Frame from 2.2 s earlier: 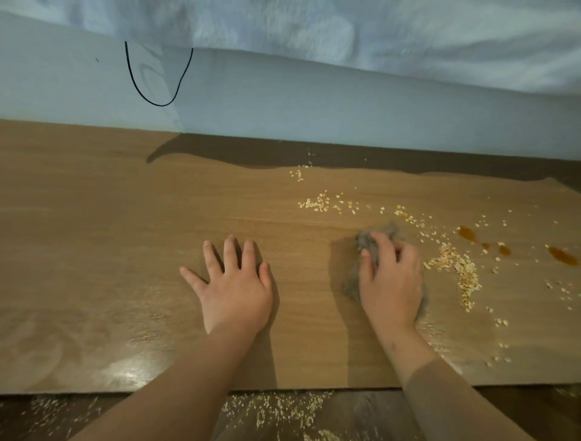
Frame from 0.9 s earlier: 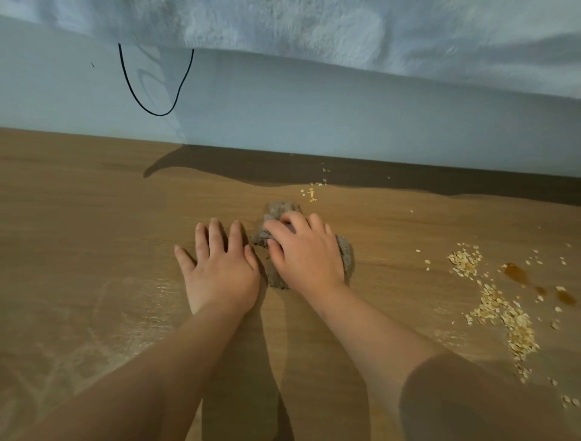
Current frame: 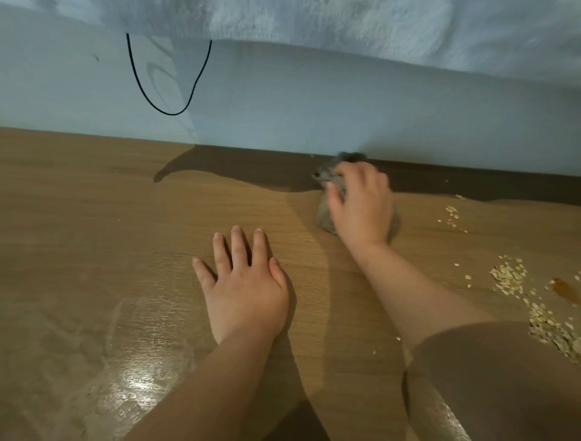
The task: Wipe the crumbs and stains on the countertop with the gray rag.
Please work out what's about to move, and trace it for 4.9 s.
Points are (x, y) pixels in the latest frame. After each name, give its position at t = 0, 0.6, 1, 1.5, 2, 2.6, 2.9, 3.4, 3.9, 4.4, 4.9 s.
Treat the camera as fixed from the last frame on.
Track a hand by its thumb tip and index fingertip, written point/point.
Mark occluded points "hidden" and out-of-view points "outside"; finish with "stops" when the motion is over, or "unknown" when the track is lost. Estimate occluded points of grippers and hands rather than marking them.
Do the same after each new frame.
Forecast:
gray rag: (352, 194) (398, 182) (439, 243) (405, 416) (417, 406) outside (511, 411) outside outside outside outside
pile of oat crumbs: (536, 311) (536, 311) (536, 311) (536, 311) (536, 311) (536, 311) (536, 311) outside outside stops
left hand: (271, 252)/(256, 217) (269, 251)/(255, 219) (270, 252)/(256, 223) (292, 275)/(289, 244) (309, 328)/(307, 282) (321, 364)/(312, 308) (325, 379)/(318, 320) (343, 372)/(315, 321) (408, 394)/(367, 334) (414, 395)/(393, 338) (418, 398)/(392, 338)
right hand: (332, 184)/(338, 168) (383, 177)/(386, 167) (420, 234)/(417, 214) (407, 438)/(376, 415) (372, 417)/(364, 353) outside (485, 377)/(481, 340) (560, 398)/(560, 349) (574, 430)/(557, 384) outside/(469, 406) outside/(564, 404)

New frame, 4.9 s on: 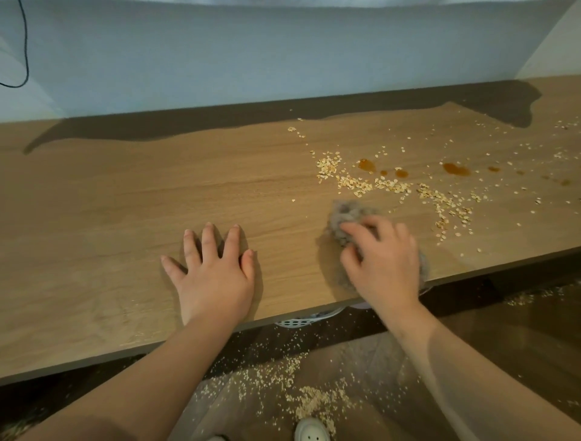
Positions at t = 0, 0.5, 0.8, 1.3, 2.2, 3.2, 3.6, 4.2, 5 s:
gray rag: (370, 247) (309, 241) (307, 203) (368, 193) (340, 160) (316, 161) (322, 158) (322, 152) (273, 179)
pile of oat crumbs: (392, 187) (392, 187) (392, 187) (419, 188) (419, 193) stops
left hand: (246, 245)/(233, 218) (245, 248)/(232, 239) (235, 250)/(232, 236) (252, 185)/(236, 166) (253, 179)/(238, 159) (227, 183)/(225, 163) (216, 193)/(226, 172) (212, 189)/(211, 183) (187, 196)/(188, 185)
right hand: (347, 247)/(346, 227) (292, 246)/(284, 225) (300, 196)/(285, 177) (350, 192)/(346, 175) (326, 158)/(327, 143) (305, 156)/(302, 141) (308, 164)/(310, 142) (311, 157)/(311, 139) (259, 186)/(245, 168)

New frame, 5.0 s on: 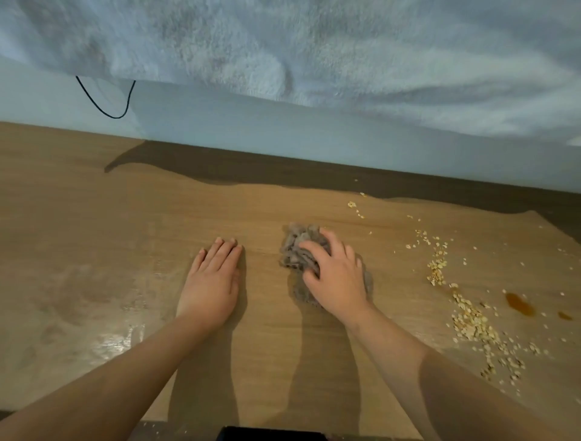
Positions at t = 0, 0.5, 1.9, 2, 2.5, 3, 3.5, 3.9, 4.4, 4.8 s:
gray rag: (320, 265) (300, 310) (413, 399) (396, 369) (333, 255) (377, 253) (369, 230) (310, 209) (402, 207) (416, 242)
pile of oat crumbs: (470, 320) (470, 320) (470, 320) (470, 320) (470, 320) (470, 320) (470, 320) (470, 320) (437, 263) (463, 328)
left hand: (235, 268)/(237, 242) (237, 296)/(244, 257) (312, 378)/(308, 332) (310, 348)/(306, 307) (286, 218)/(282, 197) (279, 220)/(277, 200) (275, 224)/(272, 207) (275, 225)/(273, 206) (276, 224)/(273, 207) (307, 238)/(306, 215)
right hand: (304, 268)/(295, 244) (285, 313)/(276, 286) (402, 403)/(403, 368) (384, 372)/(380, 344) (319, 261)/(315, 246) (358, 256)/(364, 232) (352, 231)/(357, 212) (301, 209)/(295, 191) (392, 205)/(402, 191) (405, 234)/(413, 215)

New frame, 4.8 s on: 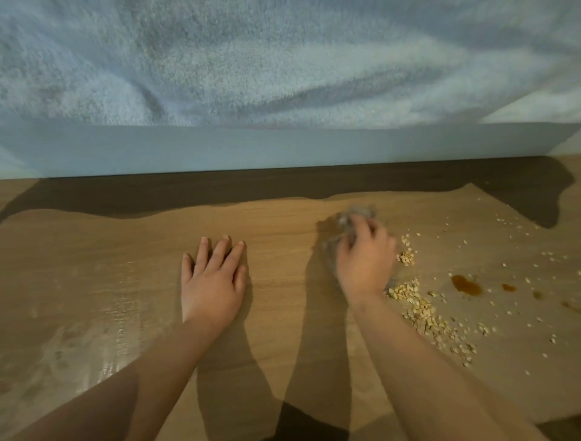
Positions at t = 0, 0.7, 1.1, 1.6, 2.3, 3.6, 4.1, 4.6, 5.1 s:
gray rag: (358, 242) (362, 281) (400, 289) (361, 328) (407, 376) (442, 364) (428, 318) (468, 328) (485, 209)
pile of oat crumbs: (419, 309) (419, 309) (445, 324) (449, 311) (449, 311) (449, 311) (459, 315) (498, 312) (485, 309)
left hand: (243, 260)/(240, 233) (283, 284)/(263, 250) (314, 319)/(288, 270) (310, 331)/(291, 287) (306, 383)/(290, 336) (378, 354)/(353, 322) (374, 334)/(347, 305) (377, 329)/(356, 297) (383, 271)/(360, 247)
right hand: (346, 235)/(351, 214) (340, 290)/(343, 262) (387, 302)/(392, 279) (347, 344)/(346, 317) (394, 371)/(395, 337) (427, 374)/(413, 351) (419, 318)/(407, 293) (459, 319)/(448, 295) (485, 203)/(477, 180)

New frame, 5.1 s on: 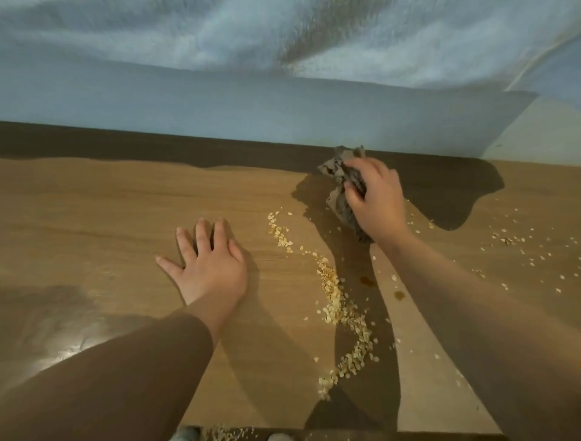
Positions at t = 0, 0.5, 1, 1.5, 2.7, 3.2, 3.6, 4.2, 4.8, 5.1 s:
gray rag: (352, 190) (394, 161) (364, 164) (328, 197) (320, 215) (365, 246) (367, 301) (318, 399) (351, 272) (299, 366)
pile of oat crumbs: (336, 300) (336, 300) (336, 300) (336, 300) (341, 316) (351, 351) (347, 349) (276, 418) (281, 391) (288, 354)
left hand: (229, 240)/(219, 215) (229, 237)/(216, 210) (228, 236)/(216, 210) (231, 235)/(218, 208) (231, 236)/(219, 211) (237, 236)/(221, 213) (244, 272)/(235, 239) (238, 333)/(236, 288) (237, 330)/(237, 285) (234, 328)/(236, 285)
right hand: (349, 182)/(346, 157) (372, 169)/(373, 158) (355, 148)/(362, 126) (316, 182)/(316, 162) (304, 212)/(295, 202) (356, 229)/(353, 212) (351, 293)/(346, 276) (298, 389)/(301, 360) (323, 252)/(339, 230) (272, 369)/(261, 335)

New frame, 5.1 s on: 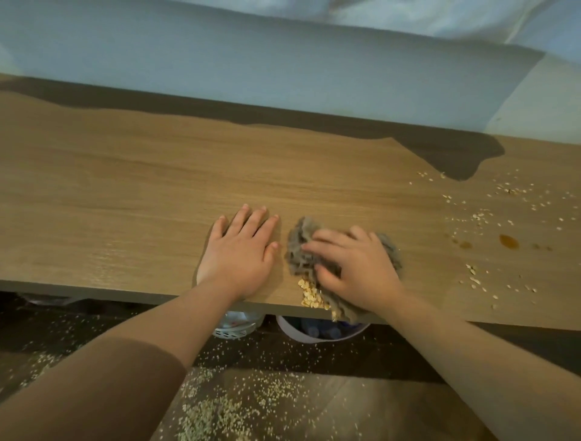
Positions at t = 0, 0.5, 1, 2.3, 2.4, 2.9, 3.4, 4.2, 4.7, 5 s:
gray rag: (334, 265) (375, 240) (391, 249) (576, 295) (570, 297) (442, 269) (396, 264) (309, 312) (401, 302) (522, 282)
pile of oat crumbs: (311, 295) (248, 409) stops
left hand: (276, 235)/(276, 204) (275, 235)/(275, 206) (274, 234)/(276, 206) (339, 257)/(330, 222) (356, 261)/(341, 224) (297, 256)/(299, 227) (252, 258)/(249, 220) (244, 251)/(249, 220) (356, 271)/(359, 243) (386, 249)/(368, 220)
right hand: (312, 261)/(298, 245) (346, 225)/(353, 203) (375, 223)/(376, 200) (572, 267)/outside (562, 269)/(568, 257) (409, 249)/(408, 229) (370, 241)/(375, 220) (284, 323)/(274, 298) (379, 312)/(370, 284) (505, 267)/(501, 242)

